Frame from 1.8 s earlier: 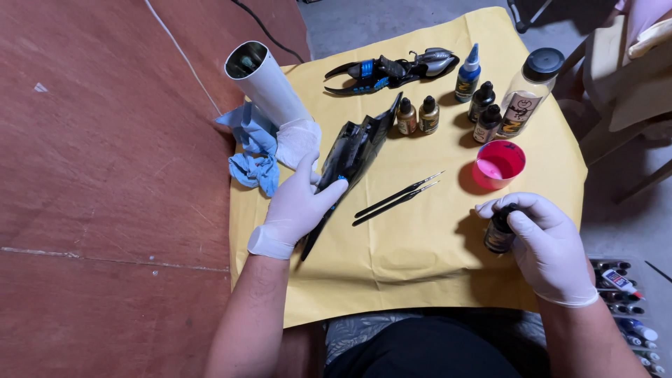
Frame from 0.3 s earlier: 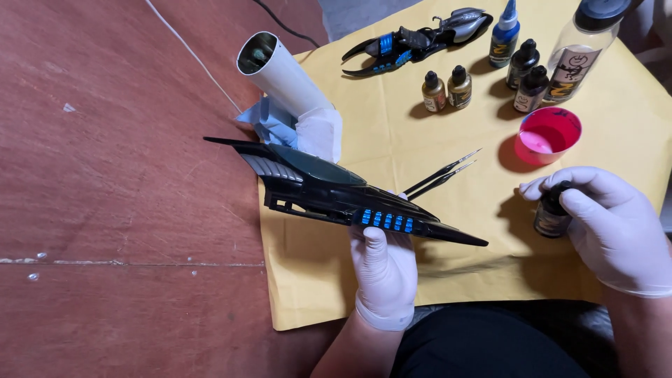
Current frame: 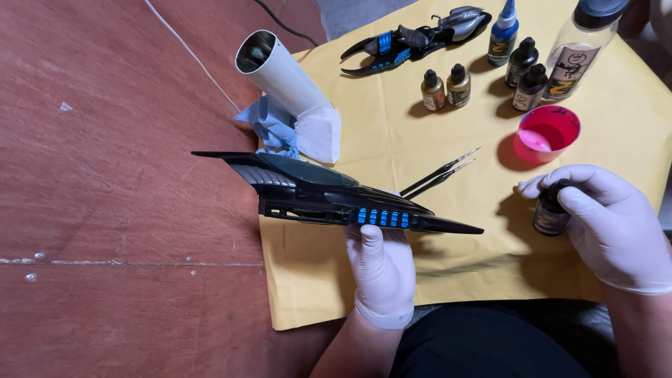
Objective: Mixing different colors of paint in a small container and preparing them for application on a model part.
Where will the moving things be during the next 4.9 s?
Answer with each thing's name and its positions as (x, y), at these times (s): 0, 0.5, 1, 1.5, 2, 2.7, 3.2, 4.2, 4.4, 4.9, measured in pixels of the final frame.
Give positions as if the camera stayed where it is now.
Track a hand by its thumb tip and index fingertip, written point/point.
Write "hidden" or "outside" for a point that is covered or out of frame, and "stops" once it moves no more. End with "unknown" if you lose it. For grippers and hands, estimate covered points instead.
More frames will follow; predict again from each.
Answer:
large black model vehicle body: (332, 201) (327, 203) (327, 207) (325, 207) (325, 206) (326, 205) (327, 210) (328, 213) (325, 214) (320, 221)
left hand: (369, 229)/(363, 199) (368, 232)/(359, 197) (370, 240)/(360, 199) (368, 239)/(355, 201) (366, 238)/(358, 203) (367, 235)/(354, 200) (373, 243)/(362, 201) stops

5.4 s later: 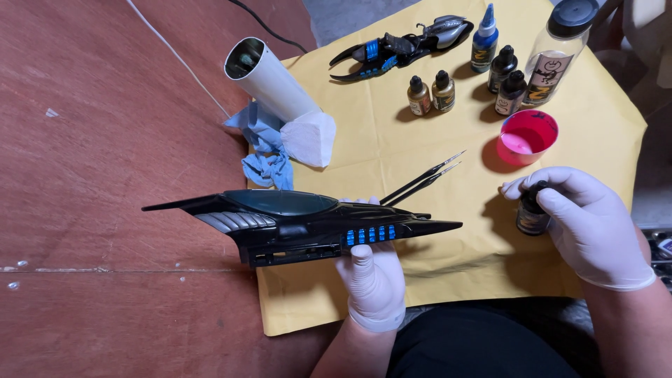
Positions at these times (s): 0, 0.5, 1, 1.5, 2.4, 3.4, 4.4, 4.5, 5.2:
large black model vehicle body: (309, 226) (309, 225) (307, 222) (319, 213) (314, 233) (310, 224) stops
left hand: (359, 250)/(341, 208) (358, 251)/(341, 209) (355, 251)/(341, 210) (365, 247)/(355, 204) (371, 256)/(343, 213) stops

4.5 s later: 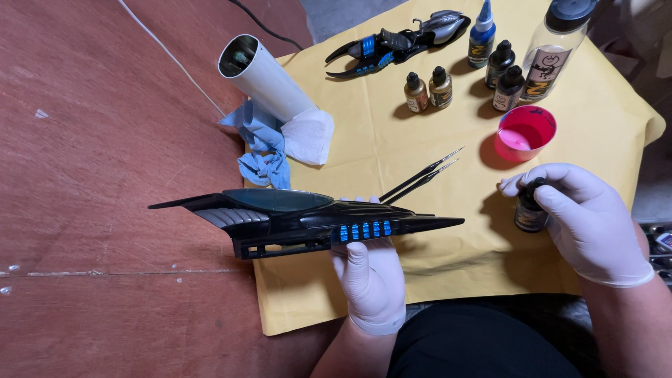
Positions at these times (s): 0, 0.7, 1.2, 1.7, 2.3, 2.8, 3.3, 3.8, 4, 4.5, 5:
left hand: (354, 246)/(337, 211) (354, 247)/(338, 210) (354, 247)/(337, 210) (356, 248)/(339, 207) (360, 254)/(345, 205) (364, 259)/(352, 204) (362, 251)/(351, 202) (359, 248)/(348, 206) stops

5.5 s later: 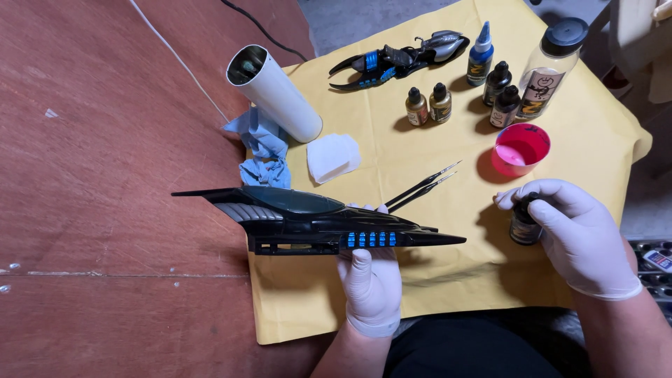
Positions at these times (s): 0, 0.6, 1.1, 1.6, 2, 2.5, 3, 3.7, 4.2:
large black model vehicle body: (316, 222) (329, 165) (344, 162) (346, 165) (349, 174) stops
dark paint dropper bottle: (525, 225) (526, 223) (527, 222) (525, 218) (512, 216) (492, 247) (479, 261) (476, 257) (466, 217)
black bottle cap: (532, 200) (533, 200) (533, 198) (536, 195) (543, 196) (534, 250) (514, 259) (515, 249) (556, 198)
left hand: (359, 251)/(349, 214) (345, 217)/(329, 178) (348, 188)/(334, 174) (365, 186)/(328, 173) (482, 251)/(456, 205) (485, 248)/(490, 226) (487, 280)/(485, 261) (486, 269)/(480, 255) (476, 226)/(478, 216)
right hand: (533, 201)/(521, 195) (537, 202)/(523, 193) (535, 199)/(522, 194) (540, 191)/(526, 184) (555, 197)/(531, 186) (517, 251)/(538, 252) (509, 265)/(518, 260) (510, 265)/(499, 232) (549, 207)/(544, 198)

